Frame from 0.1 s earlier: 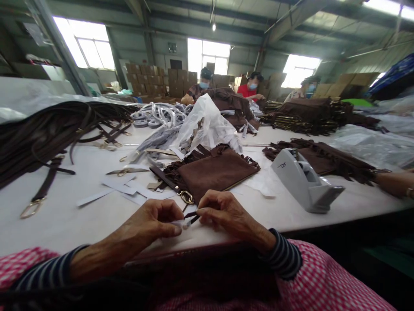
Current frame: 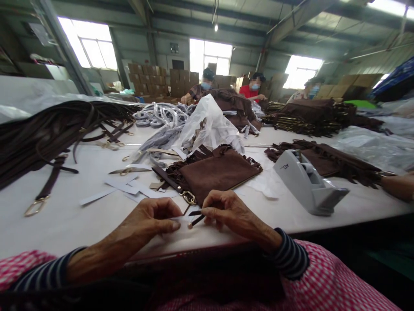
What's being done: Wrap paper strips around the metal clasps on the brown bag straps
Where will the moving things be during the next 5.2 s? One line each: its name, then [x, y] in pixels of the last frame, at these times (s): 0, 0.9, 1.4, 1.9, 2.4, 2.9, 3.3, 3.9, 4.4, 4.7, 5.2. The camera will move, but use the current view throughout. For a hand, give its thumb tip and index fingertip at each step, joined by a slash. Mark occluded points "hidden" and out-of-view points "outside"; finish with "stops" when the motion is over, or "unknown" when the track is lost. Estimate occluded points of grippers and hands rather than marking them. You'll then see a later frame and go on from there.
short clear plastic sleeve: [179, 223] [179, 219] [181, 217] [179, 213] [191, 211] [195, 219] [194, 222] [193, 227] [193, 230] [187, 227] [194, 214]
left hand: [184, 226]/[181, 223] [188, 217]/[179, 208] [188, 215]/[182, 207] [189, 216]/[183, 202] [197, 212]/[195, 201] [205, 202]/[205, 201] [211, 195]/[208, 190] [205, 212]/[192, 221] [209, 209]/[197, 216] [205, 207]/[193, 217] [195, 205]/[189, 215]
right hand: [201, 212]/[205, 214] [199, 207]/[204, 210] [198, 209]/[203, 211] [198, 207]/[201, 209] [201, 211]/[197, 209] [220, 212]/[212, 197] [210, 213]/[209, 205] [216, 210]/[208, 201] [214, 205]/[207, 200] [210, 210]/[203, 204] [210, 207]/[202, 202]

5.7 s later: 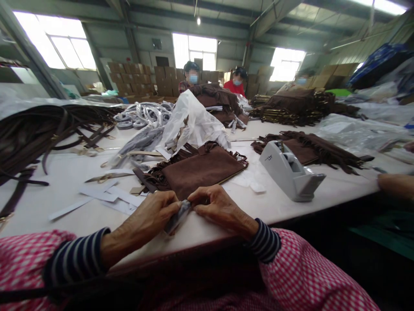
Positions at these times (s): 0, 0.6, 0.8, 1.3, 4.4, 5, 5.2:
brown fringed suede bag: [201, 169] [200, 170] [200, 170] [199, 170] [191, 175] [189, 174] [189, 173]
piece of clear tape: hidden hidden hidden hidden [325, 203] [185, 207] [186, 206]
left hand: [185, 201]/[177, 214] [184, 199]/[178, 212] [187, 204]/[180, 220] [178, 202]/[177, 215] [187, 214]/[179, 221] [186, 212]/[183, 222] [184, 212]/[184, 224]
right hand: [199, 209]/[187, 203] [186, 210]/[186, 212] [186, 210]/[187, 212] [186, 214]/[184, 213] [314, 197]/[328, 204] [182, 207]/[192, 213] [186, 210]/[190, 213]

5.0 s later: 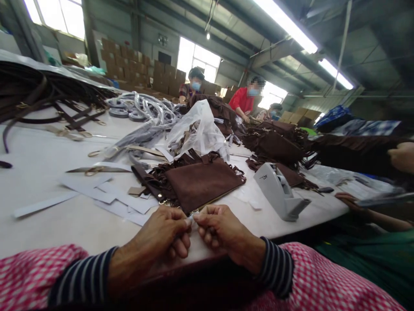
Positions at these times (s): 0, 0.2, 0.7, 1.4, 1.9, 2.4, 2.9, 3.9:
brown fringed suede bag: [202, 182] [200, 181] [205, 183] [208, 182] [212, 180] [210, 179] [208, 178] [206, 182]
short clear plastic sleeve: [189, 222] [190, 222] [184, 223] [173, 224] [170, 227] [174, 220] [178, 221] [166, 227]
left hand: [197, 223]/[190, 233] [196, 223]/[190, 235] [200, 223]/[191, 240] [194, 223]/[187, 231] [198, 217]/[191, 239] [189, 211]/[183, 225] [183, 214]/[181, 226] [186, 215]/[179, 236]
right hand: [192, 216]/[201, 224] [194, 220]/[200, 224] [190, 219]/[195, 225] [192, 226]/[193, 231] [193, 217]/[193, 211] [183, 208]/[180, 198] [184, 205]/[181, 211] [181, 218]/[184, 220]

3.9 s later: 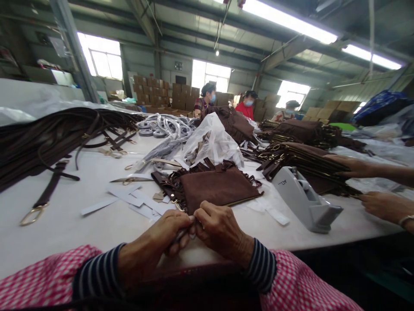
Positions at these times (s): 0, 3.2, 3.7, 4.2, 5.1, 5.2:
short clear plastic sleeve: [184, 232] [220, 220] stops
long clear plastic sleeve: hidden hidden [257, 162] [241, 156] [97, 249] [107, 239]
right hand: [195, 222]/[198, 223] [258, 167]/[259, 163] [260, 155]/[262, 154] [243, 153]/[241, 154] [162, 245]/[158, 232] [158, 243]/[157, 238]

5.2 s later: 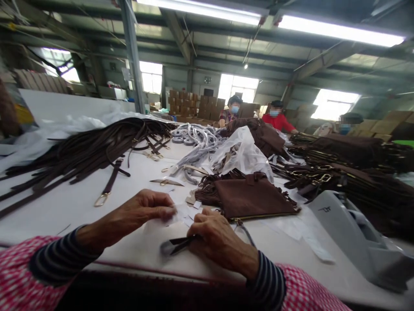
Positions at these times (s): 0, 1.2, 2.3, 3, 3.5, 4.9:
brown fringed suede bag: [250, 198] [247, 197] [251, 194] [258, 196] stops
long clear plastic sleeve: [157, 231] [130, 238] [183, 232] [188, 235] [202, 223] [191, 225]
left hand: [178, 210]/[173, 218] [174, 205]/[167, 218] [195, 228]/[188, 233] [215, 221]/[208, 229] [218, 220]/[215, 218] [229, 217]/[225, 220]
right hand: [190, 245]/[189, 241] [198, 216]/[197, 223] [226, 232]/[223, 222] [221, 224]/[221, 221] [221, 217]/[223, 219] [224, 222]/[226, 216]

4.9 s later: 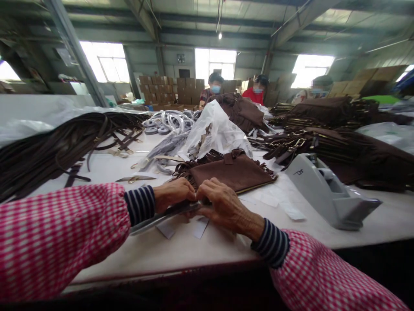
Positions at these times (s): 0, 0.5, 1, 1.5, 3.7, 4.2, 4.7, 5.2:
brown fringed suede bag: [231, 174] [228, 175] [229, 173] [229, 174] hidden hidden hidden [218, 175]
long clear plastic sleeve: [158, 219] [158, 218] [190, 201] [191, 201] hidden hidden hidden [158, 233]
piece of clear tape: hidden hidden hidden hidden hidden [387, 213] [365, 233] [193, 201]
left hand: [200, 202]/[197, 206] [197, 201]/[184, 202] [194, 202]/[186, 208] [188, 200]/[187, 210] unknown
right hand: [198, 208]/[199, 201] [195, 203]/[198, 208] [189, 211]/[193, 207] [194, 204]/[192, 196] [363, 193]/[364, 197] [387, 208]/[395, 216] [360, 228]/[378, 237] [192, 198]/[203, 211]

